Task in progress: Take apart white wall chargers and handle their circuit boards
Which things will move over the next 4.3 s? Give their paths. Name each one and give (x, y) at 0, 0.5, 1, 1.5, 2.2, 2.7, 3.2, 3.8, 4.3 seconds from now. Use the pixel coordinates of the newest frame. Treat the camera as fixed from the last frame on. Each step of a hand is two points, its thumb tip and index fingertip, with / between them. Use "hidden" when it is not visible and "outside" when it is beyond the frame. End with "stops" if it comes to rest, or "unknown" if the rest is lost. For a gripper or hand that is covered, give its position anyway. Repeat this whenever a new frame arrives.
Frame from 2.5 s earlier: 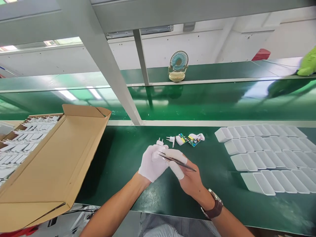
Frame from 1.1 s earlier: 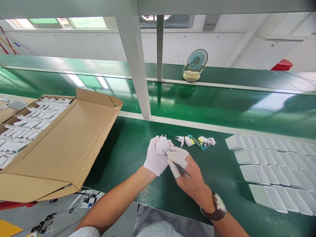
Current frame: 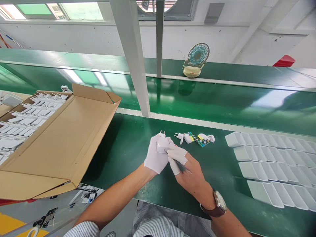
white wall charger: (162, 143) (163, 142) (161, 139) (166, 141) (192, 155) (218, 166) (226, 168) (198, 164) (225, 170)
black tweezers: (178, 163) (178, 163) (176, 154) (186, 161) (218, 161) (221, 165) stops
left hand: (161, 135)/(169, 139) (162, 135)/(169, 140) (159, 132)/(166, 137) (158, 133)/(166, 137) (192, 168)/(192, 149) (190, 175)/(190, 146) (202, 157)/(204, 160) (183, 137)/(186, 141) (195, 177)/(204, 151)
right hand: (173, 160)/(167, 154) (173, 160)/(166, 156) (172, 154)/(165, 149) (178, 158)/(173, 151) (228, 180)/(212, 165) (195, 178)/(197, 163) (198, 174)/(192, 161) (197, 175)/(190, 164) (209, 164)/(198, 155)

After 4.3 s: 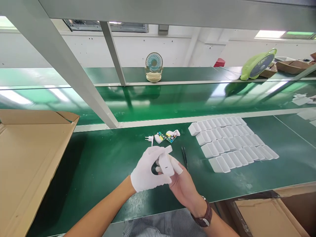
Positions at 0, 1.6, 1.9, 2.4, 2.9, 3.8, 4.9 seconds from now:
white wall charger: (166, 163) (179, 165) (160, 107) (156, 99) stops
black tweezers: (185, 158) (185, 158) (185, 157) (181, 155) (183, 159) (195, 179) (190, 162)
white charger shell: (216, 165) (216, 165) (216, 165) (216, 165) (216, 165) (221, 158) (140, 143)
left hand: (165, 175)/(165, 149) (162, 165)/(165, 156) (145, 114)/(141, 113) (146, 127)/(142, 118) (176, 128)/(176, 123) (227, 169)/(216, 168) (141, 150)/(143, 150)
right hand: (172, 160)/(164, 154) (177, 170)/(176, 157) (184, 172)/(187, 166) (194, 173)/(190, 178) (194, 170)/(189, 167) (192, 171)/(186, 168) (169, 159)/(169, 146)

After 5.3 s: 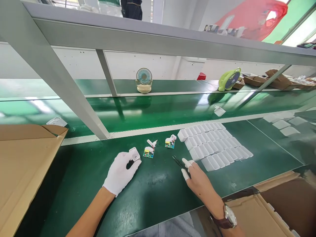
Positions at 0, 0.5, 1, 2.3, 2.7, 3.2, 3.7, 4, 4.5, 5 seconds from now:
black tweezers: (179, 163) (146, 165) (79, 160) (71, 168) stops
white charger shell: (134, 154) (134, 157) (134, 157) (142, 147) (141, 154) (139, 156) (140, 156) (139, 158) stops
circuit board with white plug cap: (149, 151) (149, 151) (147, 153) (151, 151) (154, 148) (152, 153) (150, 155) (147, 160) (145, 163) (146, 163)
left hand: (137, 161)/(137, 155) (146, 166)/(149, 172) (79, 164)/(79, 160) (144, 151)/(138, 137) (144, 159)/(139, 144) (147, 165)/(139, 155) (144, 161)/(144, 148) (141, 159)/(141, 159) (141, 162)/(144, 156) (141, 162)/(143, 160)
right hand: (186, 169)/(183, 161) (153, 173)/(146, 162) (156, 156)/(146, 154) (157, 157)/(154, 152) (161, 153)/(159, 140) (160, 157)/(159, 144) (157, 161)/(157, 146) (154, 165)/(152, 150) (153, 165)/(150, 151) (153, 166)/(149, 152)

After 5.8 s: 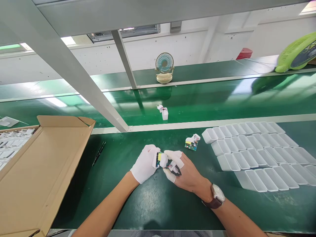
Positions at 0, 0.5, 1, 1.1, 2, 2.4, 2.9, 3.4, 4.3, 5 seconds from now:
white charger shell: (156, 160) (159, 162) (160, 162) (158, 162) (152, 165) (154, 162) (156, 161) (153, 164) (150, 166) (153, 165)
circuit board with white plug cap: (161, 160) (165, 161) (157, 158) (156, 159) (153, 156) (156, 152) (154, 155) (153, 151) (147, 161) (148, 158)
left hand: (156, 159)/(160, 157) (165, 160)/(164, 158) (158, 162)/(159, 157) (157, 160)/(159, 155) (158, 160)/(160, 148) (154, 156)/(153, 140) (144, 149)/(146, 138) (162, 166)/(156, 143) (157, 161)/(153, 141) (153, 157)/(156, 146)
right hand: (169, 168)/(164, 152) (176, 159)/(168, 150) (166, 169)/(161, 156) (165, 169)/(157, 161) (163, 161)/(160, 149) (167, 160)/(163, 151) (168, 161)/(160, 154) (165, 159)/(161, 149) (159, 166)/(155, 157) (162, 167)/(156, 159)

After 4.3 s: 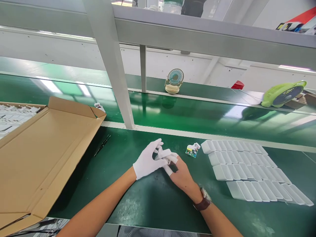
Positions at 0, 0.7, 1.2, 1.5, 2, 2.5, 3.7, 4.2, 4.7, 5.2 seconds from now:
white charger shell: (165, 159) (170, 158) (171, 156) (173, 154) (170, 151) (174, 158) (164, 114) (196, 118) stops
circuit board with white plug cap: (164, 153) (166, 151) (171, 152) (172, 144) (174, 147) (175, 149) (160, 110) (191, 113) stops
white charger shell: (219, 172) (219, 172) (219, 172) (219, 172) (219, 172) (219, 172) (219, 172) (223, 170) (200, 146) (157, 139)
left hand: (163, 160)/(162, 141) (161, 155)/(163, 146) (160, 153)/(160, 140) (167, 164)/(169, 146) (167, 164)/(170, 149) (168, 159)/(171, 156) (157, 114)/(154, 114) (222, 176)/(218, 173) (201, 153)/(197, 154) (160, 144)/(157, 144)
right hand: (165, 164)/(162, 155) (165, 167)/(160, 158) (168, 164)/(165, 156) (176, 154)/(169, 152) (174, 155)/(167, 155) (168, 162)/(165, 155) (169, 164)/(165, 161) unknown

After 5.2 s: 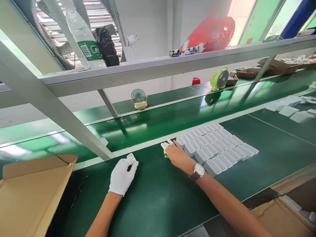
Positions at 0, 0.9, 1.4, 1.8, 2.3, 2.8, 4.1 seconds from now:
white charger shell: (131, 159) (129, 161) (129, 161) (129, 161) (131, 161) (140, 171) (140, 174)
circuit board with white plug cap: (166, 150) (151, 179) (150, 177) (152, 180) (152, 178) (152, 163) (145, 171)
left hand: (136, 163)/(134, 164) (153, 182)/(155, 178) (152, 179)/(153, 173) (142, 177)/(152, 173) (137, 167)/(126, 154) (142, 177)/(141, 161) (142, 180)/(145, 164)
right hand: (169, 154)/(162, 152) (158, 171)/(153, 171) (157, 174)/(155, 159) (161, 181)/(156, 162) (159, 180)/(150, 169) (158, 168)/(153, 156) (155, 177)/(146, 167)

